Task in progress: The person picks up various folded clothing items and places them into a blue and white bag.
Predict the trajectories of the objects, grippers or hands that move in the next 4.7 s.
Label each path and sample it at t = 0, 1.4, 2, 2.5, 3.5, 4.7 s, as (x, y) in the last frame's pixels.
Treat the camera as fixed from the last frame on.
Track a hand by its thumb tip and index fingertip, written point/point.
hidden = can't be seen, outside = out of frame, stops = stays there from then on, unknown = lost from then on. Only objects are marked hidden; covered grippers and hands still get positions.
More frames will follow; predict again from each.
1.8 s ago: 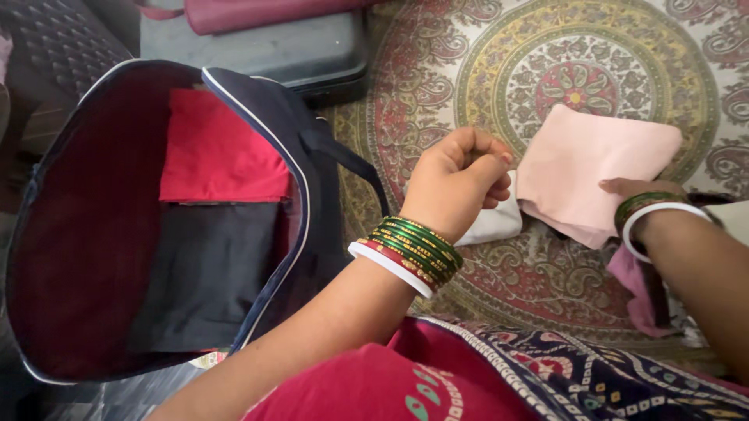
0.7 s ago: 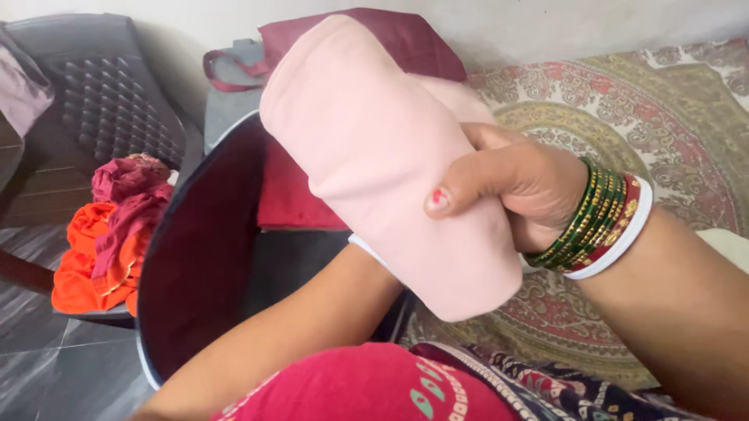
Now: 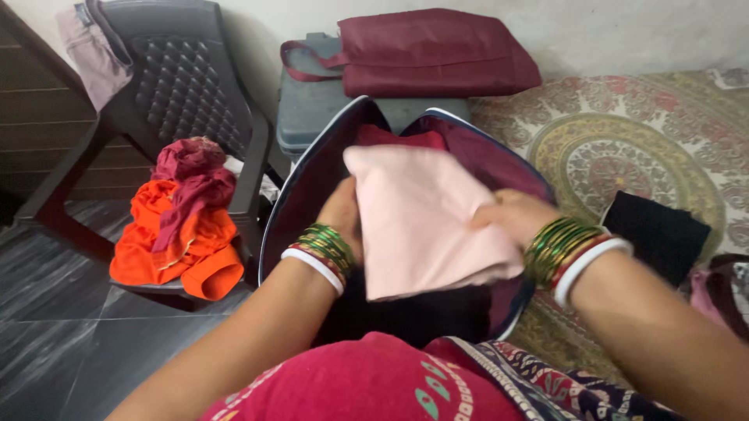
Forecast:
light pink folded garment: (424, 222) (406, 254) (358, 201) hidden hidden hidden
dark navy folded garment: (653, 236) (653, 236) (653, 236) (566, 219) (591, 211) (572, 201)
left hand: (367, 162)/(413, 182) (439, 268)/(426, 211) (620, 177)/(600, 173) (548, 209)/(526, 197) (574, 257)/(597, 235) (565, 202)/(565, 188)
right hand: (470, 220)/(472, 214) (476, 226)/(486, 216) (647, 230)/(643, 231) (653, 249)/(645, 251) (669, 261)/(661, 261) (652, 260)/(643, 263)

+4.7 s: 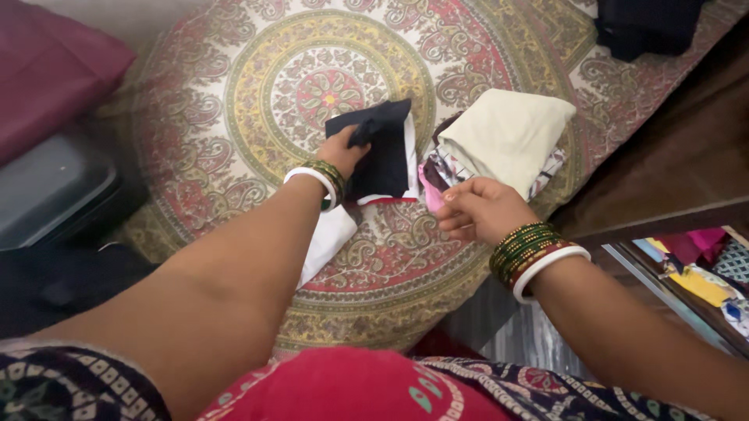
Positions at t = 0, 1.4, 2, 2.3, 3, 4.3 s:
dark navy folded garment: (372, 140) (371, 133) (375, 155) (388, 156) (389, 149) outside
left hand: (366, 146)/(361, 126) (362, 163)/(365, 146) (354, 159)/(336, 143) (362, 174)/(375, 143) (371, 141)/(359, 115) outside
right hand: (453, 196)/(449, 200) (432, 189)/(430, 194) (443, 194)/(439, 197) (436, 192)/(434, 197) (442, 191)/(438, 195) outside/(118, 409)

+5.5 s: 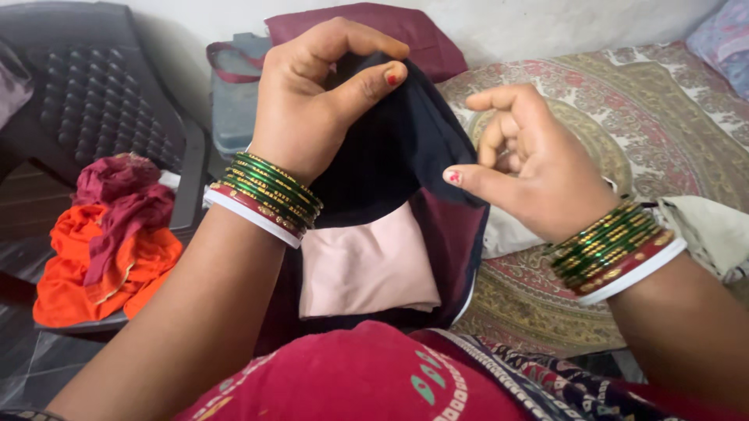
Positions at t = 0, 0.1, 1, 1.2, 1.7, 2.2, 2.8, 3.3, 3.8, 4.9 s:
dark navy folded garment: (392, 146) (373, 149) (339, 172) (330, 174) (332, 161) (350, 161) (333, 160) (315, 155) stops
black folded garment: hidden (557, 184) (557, 184) (557, 184) (557, 184) (557, 184) (557, 184) (557, 184) (537, 208) (529, 80)
left hand: (400, 73)/(398, 51) (386, 81)/(382, 62) (319, 156)/(320, 145) (309, 157)/(308, 148) (310, 155)/(315, 119) (353, 180)/(341, 147) (372, 205)/(364, 149) (442, 116)/(442, 126) (561, 178)/(560, 183) (466, 65)/(476, 81)
right hand: (454, 177)/(471, 111) (428, 183)/(452, 95) (399, 161)/(395, 126) (416, 183)/(406, 161) (436, 191)/(429, 156) (441, 191)/(428, 144) (436, 204)/(414, 154) (513, 184)/(508, 183) (538, 239)/(534, 245) (541, 89)/(515, 63)

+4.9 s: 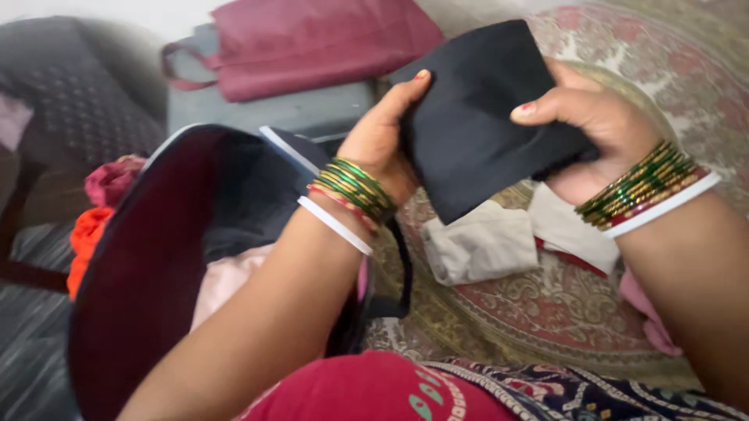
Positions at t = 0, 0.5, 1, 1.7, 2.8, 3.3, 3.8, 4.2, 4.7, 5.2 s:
black folded garment: (486, 119) (205, 332) (242, 331) (252, 334) (258, 302) (258, 302) (258, 302) (258, 302) hidden hidden
white folded garment: (570, 228) (570, 228) (570, 228) (570, 228) (556, 206) (569, 193) (267, 122) (202, 333) (224, 330) (221, 341)
left hand: (423, 76)/(448, 88) (228, 257)/(239, 237) (262, 280)/(231, 241) (292, 343)/(267, 265) (575, 233)/(559, 215) (565, 210)/(543, 197) (224, 118)/(317, 102) (183, 234)/(235, 231) (268, 293)/(255, 254) (278, 357)/(256, 271)
right hand: (524, 114)/(490, 69) (275, 330)/(269, 251) (316, 329)/(325, 264) (386, 226)/(377, 212) (574, 245)/(578, 245) (584, 191)/(578, 189) (368, 185)/(361, 158) (293, 360)/(263, 363) (299, 339)/(302, 329) (300, 401)/(294, 355)

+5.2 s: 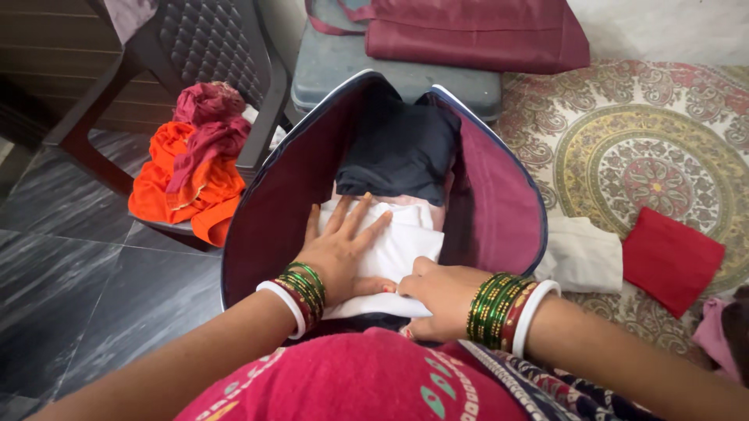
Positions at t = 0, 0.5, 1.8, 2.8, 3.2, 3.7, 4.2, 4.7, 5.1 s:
white folded garment: (384, 255) (408, 276) stops
red folded garment: (671, 260) (671, 260) (628, 234) (479, 177) (423, 144) (436, 167) (425, 166) (458, 152) (458, 152)
left hand: (391, 293)/(387, 212) (437, 209)/(413, 187) (651, 240)/(629, 230) (440, 162)/(443, 124) (400, 134)/(395, 104) (450, 169)/(449, 109) (455, 212)/(467, 144) (584, 127)/(575, 125) outside
right hand: (414, 335)/(404, 297) (562, 179)/(554, 165) (621, 231)/(612, 229) (498, 199)/(494, 175) (451, 164)/(463, 108) (531, 161)/(525, 153) (542, 203)/(535, 136) (653, 244)/(660, 226) outside

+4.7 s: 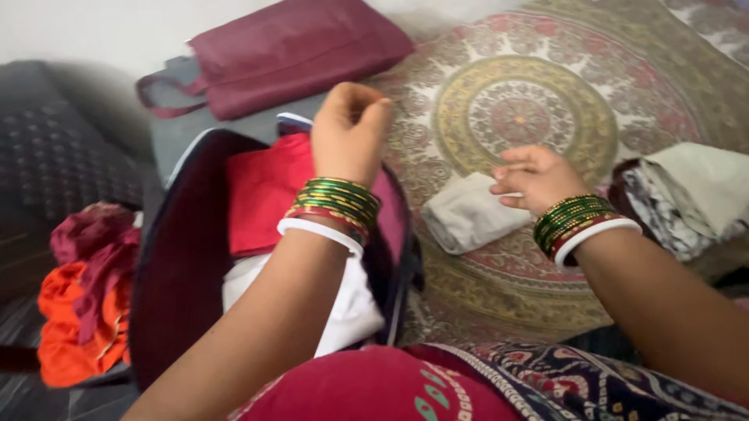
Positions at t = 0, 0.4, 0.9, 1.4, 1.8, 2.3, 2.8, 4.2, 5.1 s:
cream folded garment: (700, 185) (700, 185) (657, 179) (689, 126) (568, 18) (250, 234) (273, 266) (275, 275) (292, 252)
left hand: (382, 108)/(376, 109) (589, 142)/(589, 142) (601, 159)/(598, 159) (592, 138)/(587, 148) (446, 42)/(490, 73) (156, 123)/(251, 105) (261, 191)/(271, 189) (370, 348)/(338, 256) (634, 173)/(611, 174)
right hand: (499, 173)/(501, 153) (636, 196)/(634, 198) (655, 197)/(667, 200) (676, 128)/(679, 130) (571, 103)/(536, 53) (354, 297)/(314, 277) (351, 333)/(335, 322) (394, 321)/(399, 320) (651, 210)/(659, 202)

